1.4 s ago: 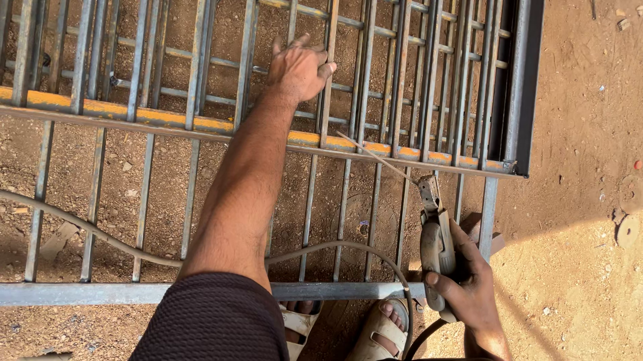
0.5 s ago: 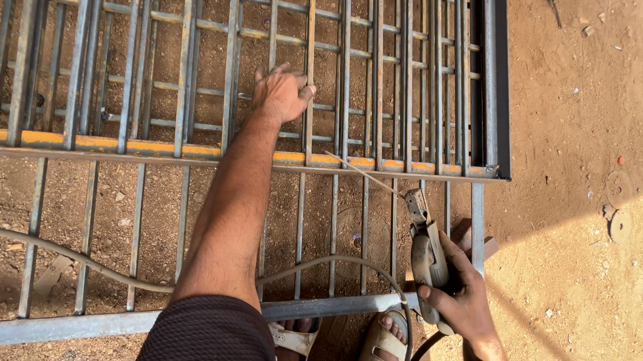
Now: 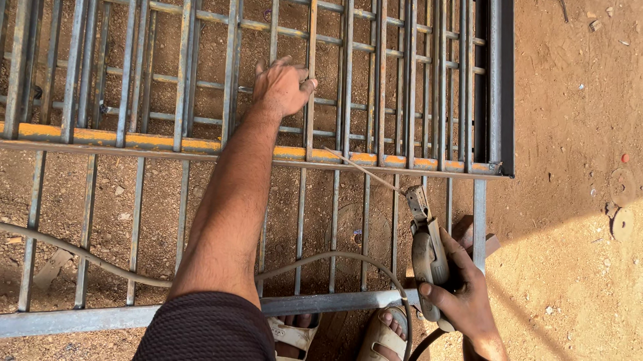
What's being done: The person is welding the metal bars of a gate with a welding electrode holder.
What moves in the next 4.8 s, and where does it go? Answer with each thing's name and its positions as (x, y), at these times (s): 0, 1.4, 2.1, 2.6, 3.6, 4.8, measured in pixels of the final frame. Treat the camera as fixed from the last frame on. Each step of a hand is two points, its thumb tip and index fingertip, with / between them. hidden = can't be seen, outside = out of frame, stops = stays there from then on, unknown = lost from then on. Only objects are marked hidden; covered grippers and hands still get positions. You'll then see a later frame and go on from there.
welding electrode holder with rod: (428, 253) (418, 254) (419, 249) (428, 229) (443, 209) (310, 213)
rusty square metal bar: (310, 80) (308, 90) (307, 90) (311, 89) (325, 14) (325, 14)
left hand: (313, 86)/(305, 76) (306, 88)/(299, 78) (306, 85)/(298, 80) (305, 81)/(297, 79) (300, 36)/(274, 22) (164, 70)/(149, 45)
right hand: (426, 289)/(441, 234) (418, 287)/(430, 232) (418, 285)/(430, 230) (434, 260)/(434, 205) (440, 235)/(453, 181) (283, 225)/(348, 179)

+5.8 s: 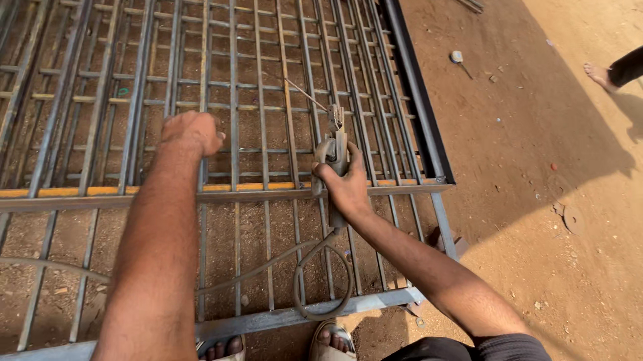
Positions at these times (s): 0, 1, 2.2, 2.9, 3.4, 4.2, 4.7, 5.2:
welding electrode holder with rod: (336, 160) (398, 227) (397, 229) (391, 228) (395, 228) (396, 230) (386, 227) (383, 215)
grey square metal bar: (261, 90) (285, 87) (294, 106) (291, 93) (292, 108) (292, 112) stops
left hand: (224, 140)/(214, 131) (294, 138)/(283, 136) (300, 136)/(291, 126) (299, 136)/(288, 122) (299, 135)/(288, 123) (295, 132)/(286, 125) stops
right hand: (318, 170)/(349, 144) (389, 243)/(410, 210) (392, 252)/(407, 214) (388, 251)/(402, 214) (391, 252)/(404, 213) (393, 253)/(404, 215) (382, 249)/(392, 212) (384, 239)/(391, 203)

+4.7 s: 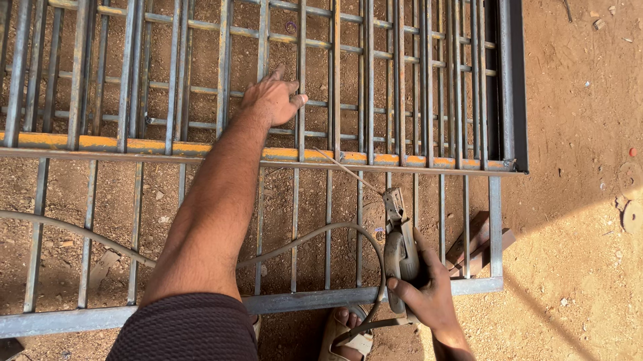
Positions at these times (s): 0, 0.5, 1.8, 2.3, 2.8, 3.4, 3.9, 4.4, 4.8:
welding electrode holder with rod: (402, 252) (402, 239) (412, 233) (416, 228) (420, 231) (374, 244) (384, 245) (375, 242) (377, 242)
blue-grey square metal bar: (262, 55) (262, 55) (262, 55) (262, 55) (262, 55) (219, 61) (204, 66) (218, 71) (229, 71)
left hand: (305, 100)/(294, 85) (304, 101)/(293, 87) (305, 100)/(293, 86) (303, 100)/(292, 86) (306, 86)/(298, 66) (287, 100)/(278, 85) (273, 90)/(269, 80) (272, 95)/(264, 80) (272, 94)/(263, 79)
right hand: (393, 284)/(414, 231) (398, 275)/(414, 221) (415, 259)/(418, 213) (423, 251)/(420, 208) (415, 265)/(427, 214) (367, 278)/(391, 222) (372, 277)/(400, 228) (369, 281)/(391, 225) (370, 280)/(390, 224)

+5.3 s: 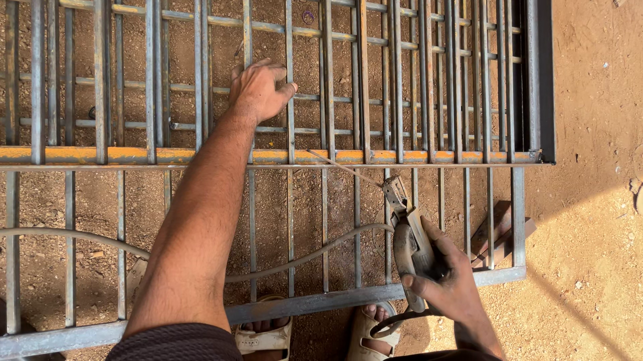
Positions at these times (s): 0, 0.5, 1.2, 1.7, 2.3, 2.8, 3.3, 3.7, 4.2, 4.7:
welding electrode holder with rod: (412, 242) (403, 239) (413, 238) (412, 238) (406, 232) (406, 232) (405, 231) (402, 226) (416, 214) (451, 205)
blue-grey square metal bar: (290, 80) (291, 83) (298, 57) (296, 74) (298, 80) (296, 79) (296, 80) (293, 78) (279, 63) (279, 63)
left hand: (293, 90)/(283, 77) (294, 90)/(284, 76) (306, 88)/(296, 73) (302, 88)/(291, 73) (300, 87)/(291, 73) (298, 89)/(288, 73) (298, 88)/(287, 72) (294, 79)/(287, 76) (275, 34)/(257, 16) (270, 2)/outside
right hand: (408, 281)/(426, 223) (402, 278)/(418, 221) (410, 271)/(429, 217) (409, 270)/(430, 218) (406, 269)/(418, 213) (407, 269)/(416, 213) (407, 267)/(416, 212) (404, 259)/(413, 203) (419, 235)/(423, 186) (460, 217)/(458, 185)

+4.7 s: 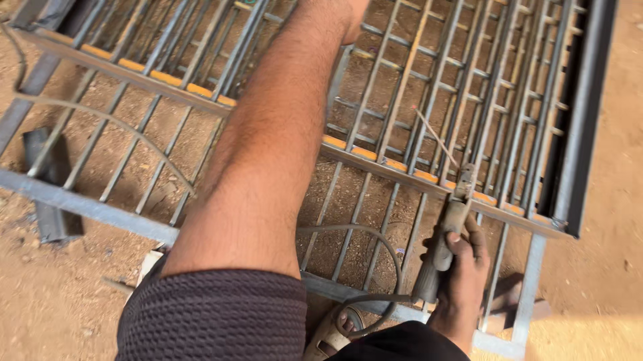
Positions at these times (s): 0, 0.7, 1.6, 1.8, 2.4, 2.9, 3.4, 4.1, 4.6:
welding electrode holder with rod: (450, 229) (426, 250) (353, 192) (353, 194) (350, 217) (352, 230) (356, 249) (348, 245) (345, 226)
yellowish-grey square metal bar: (318, 58) (318, 58) (303, 76) (304, 74) (301, 83) (300, 84) (299, 85) (297, 75) (291, 82)
left hand: (332, 28)/(327, 14) (299, 103)/(300, 63) (299, 102)/(300, 89) (300, 104)/(300, 87) (303, 102)/(302, 83) (303, 102)/(304, 84) (304, 102)/(304, 85) (303, 92)/(304, 84) (300, 92)/(297, 69)
right hand: (453, 238)/(462, 213) (414, 255)/(461, 236) (333, 204)/(384, 184) (332, 210)/(381, 187) (330, 237)/(376, 203) (334, 247)/(378, 216) (340, 274)/(378, 239) (330, 270)/(370, 231) (328, 251)/(366, 216)

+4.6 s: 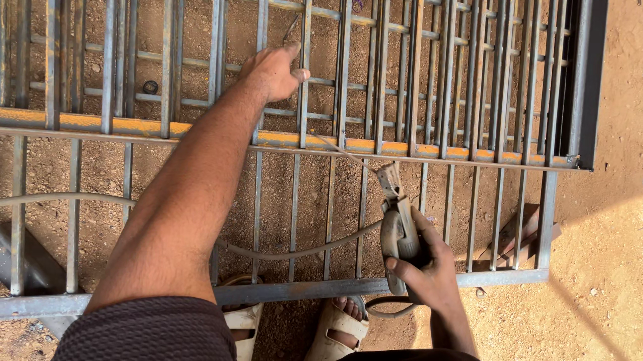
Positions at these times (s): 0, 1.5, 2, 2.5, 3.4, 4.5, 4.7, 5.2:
welding electrode holder with rod: (399, 230) (400, 225) (405, 219) (367, 223) (378, 227) stops
yellowish-grey square metal bar: (305, 74) (302, 77) (295, 55) stops
blue-grey square metal bar: (262, 32) (262, 32) (262, 32) (219, 57) (230, 15) outside outside outside
left hand: (307, 76)/(292, 44) (304, 75)/(292, 48) (307, 45)/(298, 2) (290, 55)/(273, 34) (292, 53)/(265, 22) (286, 54)/(271, 49) (284, 54)/(272, 50) (281, 49)/(271, 51)
right hand: (393, 263)/(414, 212) (397, 257)/(412, 206) (392, 254)/(415, 199) (355, 254)/(387, 200) (362, 258)/(398, 207) stops

